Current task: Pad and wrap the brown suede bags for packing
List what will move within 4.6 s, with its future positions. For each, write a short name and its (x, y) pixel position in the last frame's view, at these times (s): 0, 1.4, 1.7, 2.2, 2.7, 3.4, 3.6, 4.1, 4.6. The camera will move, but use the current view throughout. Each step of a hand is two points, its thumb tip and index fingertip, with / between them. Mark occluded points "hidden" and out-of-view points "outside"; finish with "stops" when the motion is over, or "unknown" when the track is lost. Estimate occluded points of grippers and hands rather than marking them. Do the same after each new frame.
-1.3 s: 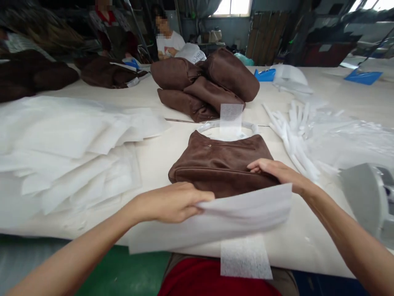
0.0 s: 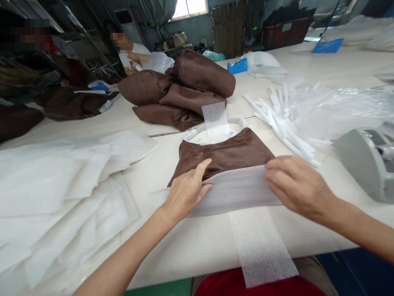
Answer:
brown suede handbag: (222, 159) (216, 164) (221, 162) (221, 159) (219, 161) (227, 172) (230, 172) (230, 171) (223, 177)
wide white padding sheet: (228, 191) (247, 189) (240, 192) (240, 193) (239, 198) (212, 212) (215, 212) (228, 209) (248, 208)
white foam tube: hidden hidden (261, 47) (236, 197) (246, 189) (235, 202) (232, 205) (237, 209) hidden
left hand: (207, 183)/(208, 169) (203, 191)/(213, 186) (209, 189)/(215, 185) (214, 187)/(210, 182) (216, 193)/(215, 187) (206, 191)/(208, 192) (192, 198)/(200, 192) (204, 195)/(197, 202) (237, 213)/(243, 186)
right hand: (268, 185)/(263, 188) (263, 113)/(265, 106) (309, 112)/(302, 111) (291, 194)/(279, 184) (282, 190)/(278, 180) (275, 189)/(253, 188) (278, 188)/(257, 190) (277, 190)/(259, 192) (270, 192)/(258, 193)

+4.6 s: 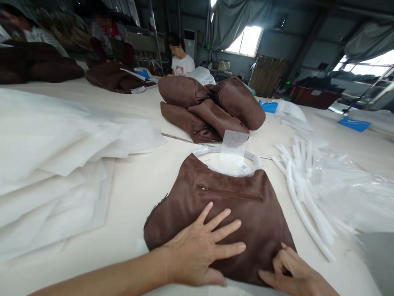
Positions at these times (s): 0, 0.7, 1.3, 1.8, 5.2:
narrow white wrapping strip: (234, 150) (231, 146) (238, 214) (244, 229) hidden
left hand: (225, 285)/(246, 249) (222, 249)/(240, 245) (226, 287)/(233, 249) (225, 276)/(237, 253) unknown
right hand: (275, 272)/(259, 266) (231, 149)/(234, 148) (248, 239)/(230, 223) outside/(245, 276) outside

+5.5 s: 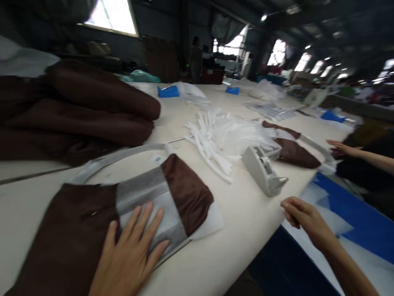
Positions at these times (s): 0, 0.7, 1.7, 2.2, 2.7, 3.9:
brown suede handbag: (114, 226) (116, 239) (123, 217) (119, 223) (116, 229) (129, 236)
narrow white wrapping strip: (148, 210) (153, 218) (146, 207) (147, 209) (147, 212) (155, 224)
piece of clear tape: (283, 210) (149, 198) (160, 191) (160, 191) (160, 191) hidden
piece of clear tape: hidden hidden hidden (291, 186) (288, 209) hidden
right hand: (279, 200)/(284, 211) (159, 202)/(162, 203) (275, 169)/(280, 178) (294, 179)/(295, 183) (286, 195)/(290, 203) unknown

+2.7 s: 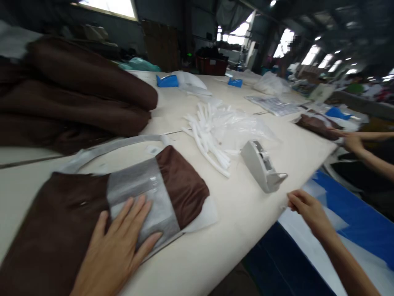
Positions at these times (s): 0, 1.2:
brown suede handbag: (108, 218) (122, 224)
narrow white wrapping strip: (142, 201) (150, 214)
left hand: (159, 235)/(154, 203) (162, 237)/(152, 211)

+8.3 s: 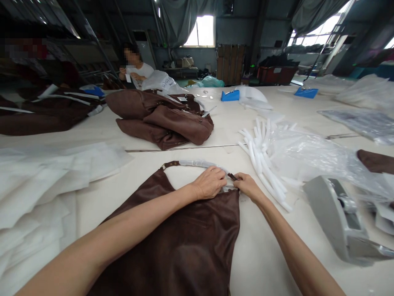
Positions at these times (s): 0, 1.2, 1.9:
brown suede handbag: (172, 243) (161, 250) (165, 220)
left hand: (223, 187)/(222, 189) (228, 199)/(228, 202) (226, 209)/(227, 211)
right hand: (234, 185)/(233, 183) (220, 212)/(220, 225) (289, 167)/(300, 161)

